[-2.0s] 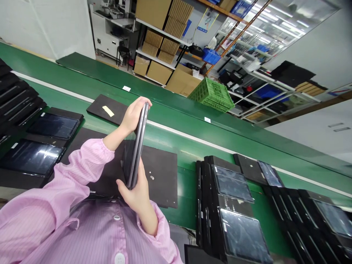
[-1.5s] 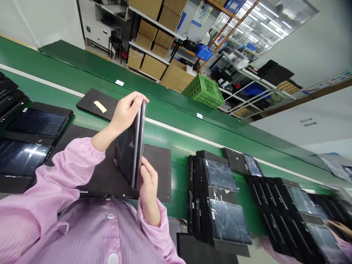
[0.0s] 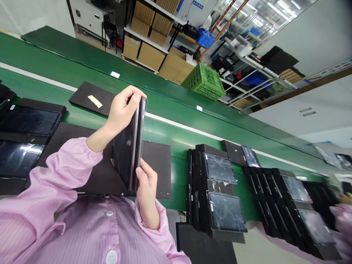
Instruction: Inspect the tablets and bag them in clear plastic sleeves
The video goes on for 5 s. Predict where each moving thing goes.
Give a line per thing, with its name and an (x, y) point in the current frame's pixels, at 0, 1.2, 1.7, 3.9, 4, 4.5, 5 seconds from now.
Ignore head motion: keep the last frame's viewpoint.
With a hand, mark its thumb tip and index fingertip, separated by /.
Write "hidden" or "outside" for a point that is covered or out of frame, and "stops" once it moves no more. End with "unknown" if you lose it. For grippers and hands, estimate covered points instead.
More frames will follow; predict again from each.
gray tablet with black screen: (126, 147) (124, 140) (126, 142) (131, 146) (131, 145) stops
gray tablet with black screen: (139, 144) (136, 135) (136, 137) (143, 141) (143, 140) (144, 139) (145, 138)
left hand: (142, 91)/(144, 101) (130, 86)/(135, 96) (135, 84)/(139, 97) (146, 89)/(148, 100) (147, 90)/(149, 101) (148, 92)/(149, 101) (151, 90)/(151, 102)
right hand: (135, 166)/(133, 153) (138, 151)/(129, 163) (140, 154)/(128, 148) unknown

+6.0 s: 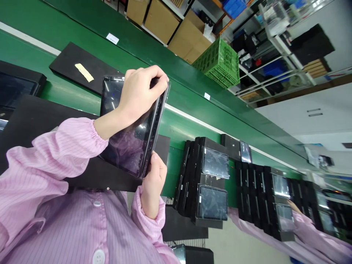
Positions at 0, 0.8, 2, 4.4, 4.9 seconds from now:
gray tablet with black screen: (130, 131) (131, 135) (79, 147) hidden hidden
gray tablet with black screen: (155, 130) (154, 133) (99, 144) hidden hidden
pale yellow sticker strip: (84, 72) (84, 72) (84, 72) (132, 95) (131, 94)
left hand: (165, 78)/(165, 87) (168, 75)/(170, 87) (59, 45)/(74, 67) unknown
right hand: (154, 153)/(140, 151) (149, 158)/(152, 176) (146, 146)/(139, 141) (134, 106)/(135, 106) (134, 107)/(135, 108)

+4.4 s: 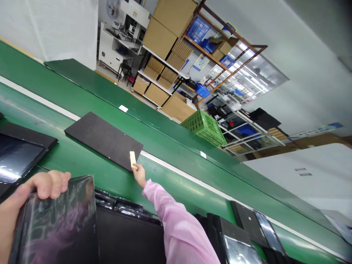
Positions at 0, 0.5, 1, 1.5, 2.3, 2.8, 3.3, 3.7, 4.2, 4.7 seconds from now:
pale yellow sticker strip: (133, 159) (131, 160) (131, 162) (126, 212) hidden hidden hidden hidden hidden hidden
right hand: (132, 166)/(133, 165) (132, 167)/(133, 168) (131, 165)/(133, 166) (124, 166)/(125, 166) unknown

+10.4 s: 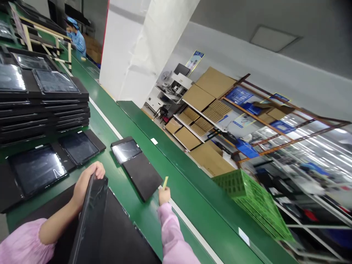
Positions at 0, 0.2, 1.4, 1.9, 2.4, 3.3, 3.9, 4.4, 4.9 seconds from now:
gray tablet with black screen: (91, 224) (94, 228) outside outside outside outside outside outside outside
pale yellow sticker strip: (165, 183) (157, 174) (149, 176) stops
left hand: (100, 162)/(97, 177) (103, 163)/(99, 176) (164, 252)/(182, 254) (141, 230)/(145, 220) outside outside outside outside outside
right hand: (158, 184)/(160, 183) (149, 179)/(153, 176) outside outside outside outside outside unknown

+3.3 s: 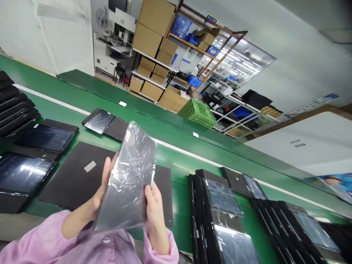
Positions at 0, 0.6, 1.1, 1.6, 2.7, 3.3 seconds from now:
gray tablet with black screen: (128, 180) (133, 171) (141, 179) (142, 181) (143, 188) (136, 192)
clear plastic sleeve: (128, 180) (133, 170) (64, 208) (92, 184) hidden hidden
left hand: (101, 187)/(124, 182) (120, 201)/(125, 190) (119, 206)/(122, 200) (122, 206)/(126, 199) (117, 180)/(122, 179) (125, 192)/(122, 180)
right hand: (145, 182)/(140, 175) (144, 181)/(141, 181) (84, 253)/(92, 257) (108, 233)/(110, 237) (133, 217)/(127, 201) (162, 202)/(161, 196)

